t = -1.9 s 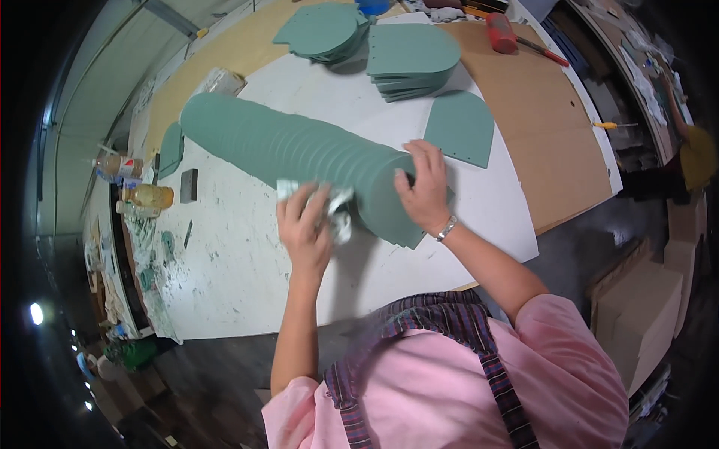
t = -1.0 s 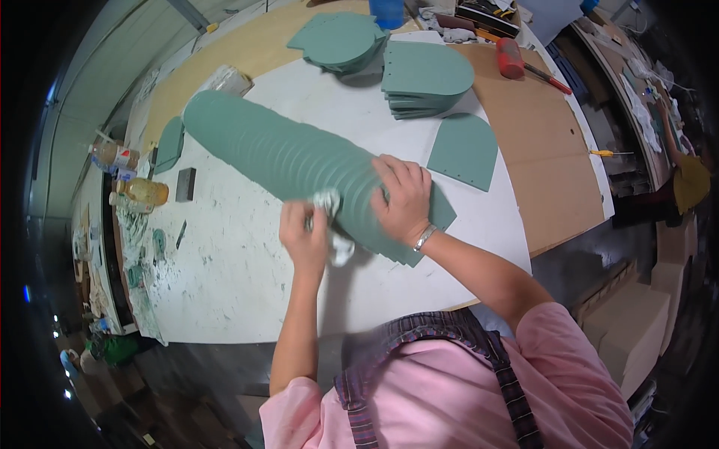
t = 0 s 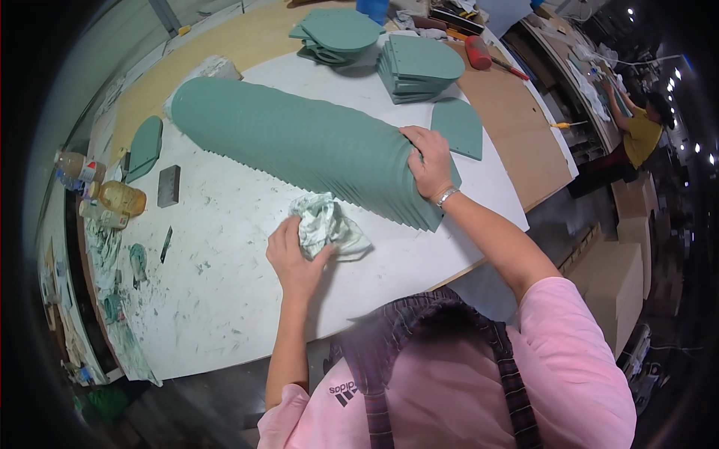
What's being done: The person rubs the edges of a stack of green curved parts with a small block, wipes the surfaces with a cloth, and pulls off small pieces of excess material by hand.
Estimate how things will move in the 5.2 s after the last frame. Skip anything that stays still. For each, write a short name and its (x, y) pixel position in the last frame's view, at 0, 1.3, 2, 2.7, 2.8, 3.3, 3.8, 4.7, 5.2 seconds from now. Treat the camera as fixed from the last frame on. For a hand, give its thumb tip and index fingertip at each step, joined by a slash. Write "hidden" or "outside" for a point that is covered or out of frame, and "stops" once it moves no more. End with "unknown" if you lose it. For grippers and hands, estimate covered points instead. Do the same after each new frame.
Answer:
white cloth with green stains: (326, 227) (269, 252) (309, 234) (255, 264) (249, 261) (308, 232) (347, 267) (286, 186) (294, 172)
left hand: (333, 246)/(301, 214) (166, 291)/(177, 266) (259, 232)/(261, 222) (195, 277)/(196, 264) (225, 273)/(222, 258) (305, 293)/(276, 255) (324, 250)/(318, 222) (357, 149)/(358, 145) (365, 136)/(365, 137)
right hand: (415, 152)/(406, 132) (332, 205)/(329, 190) (342, 200)/(323, 191) (341, 195)/(344, 169) (321, 235)/(308, 191) (339, 214)/(329, 211) (374, 196)/(359, 190) (405, 143)/(406, 130) (404, 146)/(407, 132)

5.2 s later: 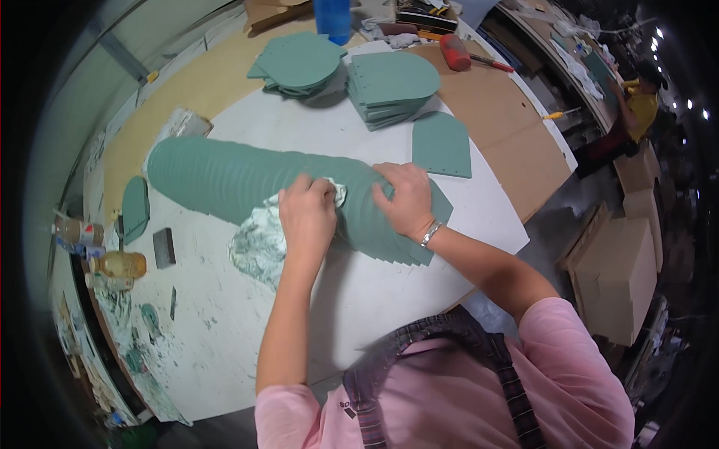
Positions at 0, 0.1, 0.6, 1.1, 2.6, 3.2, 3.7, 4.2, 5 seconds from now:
white cloth with green stains: (267, 236) (264, 231) (249, 268) (216, 262) (173, 222) (174, 232) (170, 222) (174, 227) (171, 236)
left hand: (333, 183)/(333, 184) (336, 172)/(336, 173) (300, 243)/(294, 235) (242, 211)/(235, 202) (211, 167)/(207, 168) (203, 184)/(200, 182) (194, 155)/(191, 156) (194, 169)/(190, 171) (180, 181)/(176, 181)
right hand: (377, 185)/(378, 168) (372, 188)/(373, 169) (362, 182)/(365, 157) (310, 183)/(331, 161) (236, 175)/(259, 151) stops

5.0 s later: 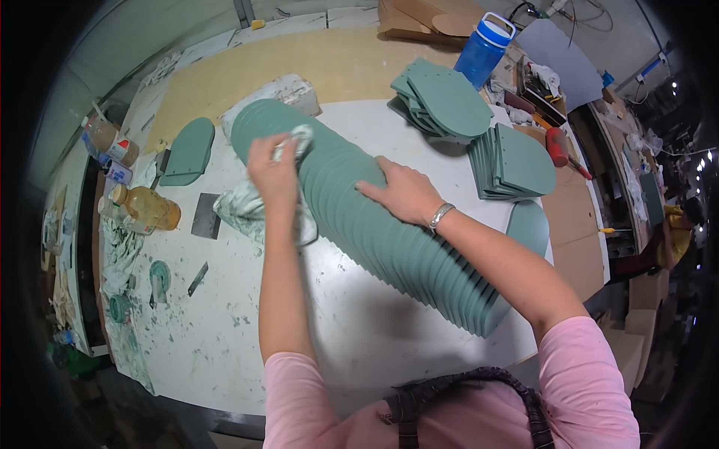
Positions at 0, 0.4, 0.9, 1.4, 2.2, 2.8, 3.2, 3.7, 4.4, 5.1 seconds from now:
white cloth with green stains: (249, 209) (259, 205) (264, 192) (271, 210) (285, 227) (285, 221) (293, 197) (297, 214) (309, 246) (236, 178)
left hand: (289, 156)/(283, 153) (319, 171)/(316, 167) (339, 154)/(332, 154) (332, 205)/(328, 197) (362, 219)/(358, 209) (365, 221)/(360, 222) (392, 180)/(384, 178) (364, 204)/(358, 201) (373, 253)/(365, 247) (303, 107)/(301, 98)
right hand: (362, 187)/(386, 174) (363, 185)/(387, 173) (361, 186)/(386, 174) (362, 186)/(386, 174) (366, 175)/(383, 169) (412, 228)/(423, 181) (413, 258)/(428, 187) (416, 256)/(433, 192) (411, 256)/(424, 190) (339, 201)/(368, 155)

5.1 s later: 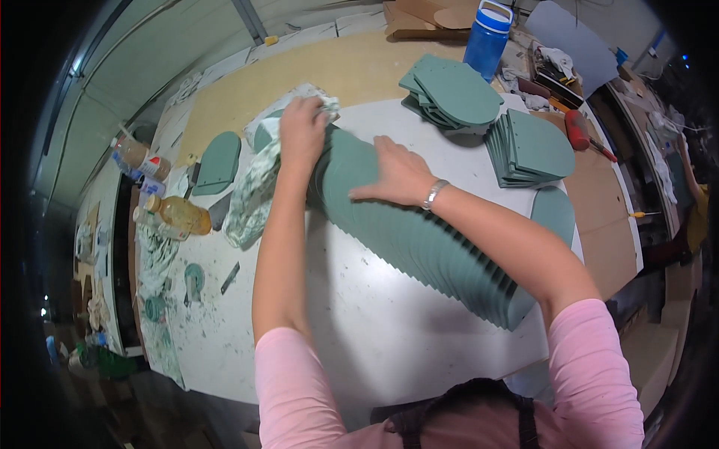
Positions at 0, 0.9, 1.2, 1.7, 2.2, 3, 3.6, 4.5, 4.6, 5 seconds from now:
white cloth with green stains: (261, 182) (245, 162) (279, 180) (272, 178) (266, 178) (262, 176) (267, 165) (270, 159) (274, 167) (271, 177)
left hand: (317, 112)/(314, 105) (295, 109)/(292, 107) (283, 142)/(279, 143) (279, 116)/(277, 115) (279, 114)/(279, 111) (253, 116)/(251, 109) (277, 105)/(279, 92) (282, 107)/(280, 107) (275, 120)/(271, 120) (265, 140)/(259, 141)

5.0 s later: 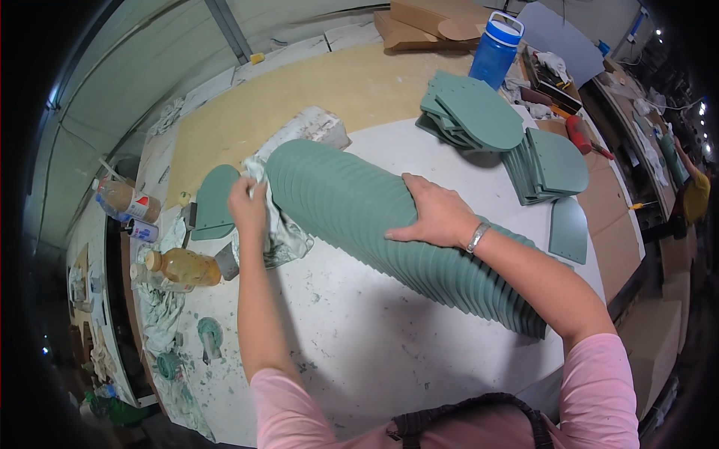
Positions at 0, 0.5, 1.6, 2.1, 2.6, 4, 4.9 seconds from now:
white cloth with green stains: (275, 222) (280, 225) (264, 242) (267, 241) (271, 242) (430, 345) (430, 345)
left hand: (262, 181)/(255, 183) (272, 177)/(265, 176) (295, 202)/(291, 199) (308, 201)/(301, 193) (306, 179)/(299, 176) (323, 360)/(321, 351) (206, 351)/(200, 347)
right hand: (393, 233)/(411, 189) (397, 234)/(412, 177) (392, 233)/(406, 178) (391, 233)/(406, 176) (394, 229)/(412, 183) (484, 227)/(484, 183) (560, 276)/(569, 256)

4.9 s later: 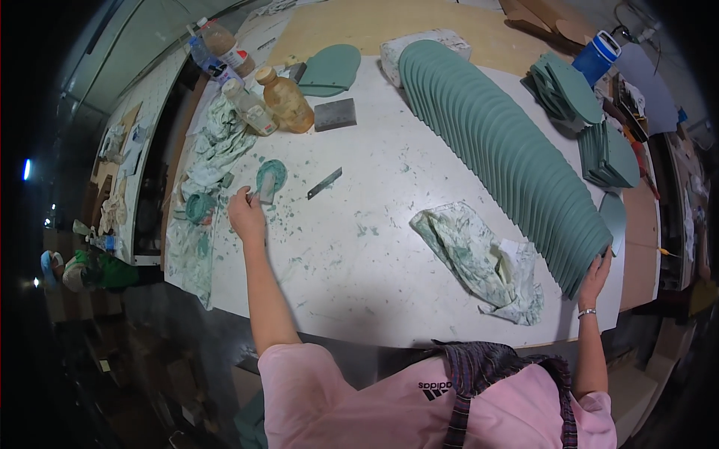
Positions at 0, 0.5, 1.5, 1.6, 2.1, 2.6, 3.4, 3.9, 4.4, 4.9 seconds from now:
small pale gray block: (266, 187) (256, 179) (260, 165) stops
left hand: (255, 197)/(251, 191) (260, 188)/(252, 186) (253, 196)/(253, 195) (253, 197)/(254, 198) (253, 200)/(256, 203) (251, 200)/(254, 205) (249, 204)/(254, 207) (250, 200)/(251, 203) (256, 193)/(257, 195) (255, 194)/(257, 197)

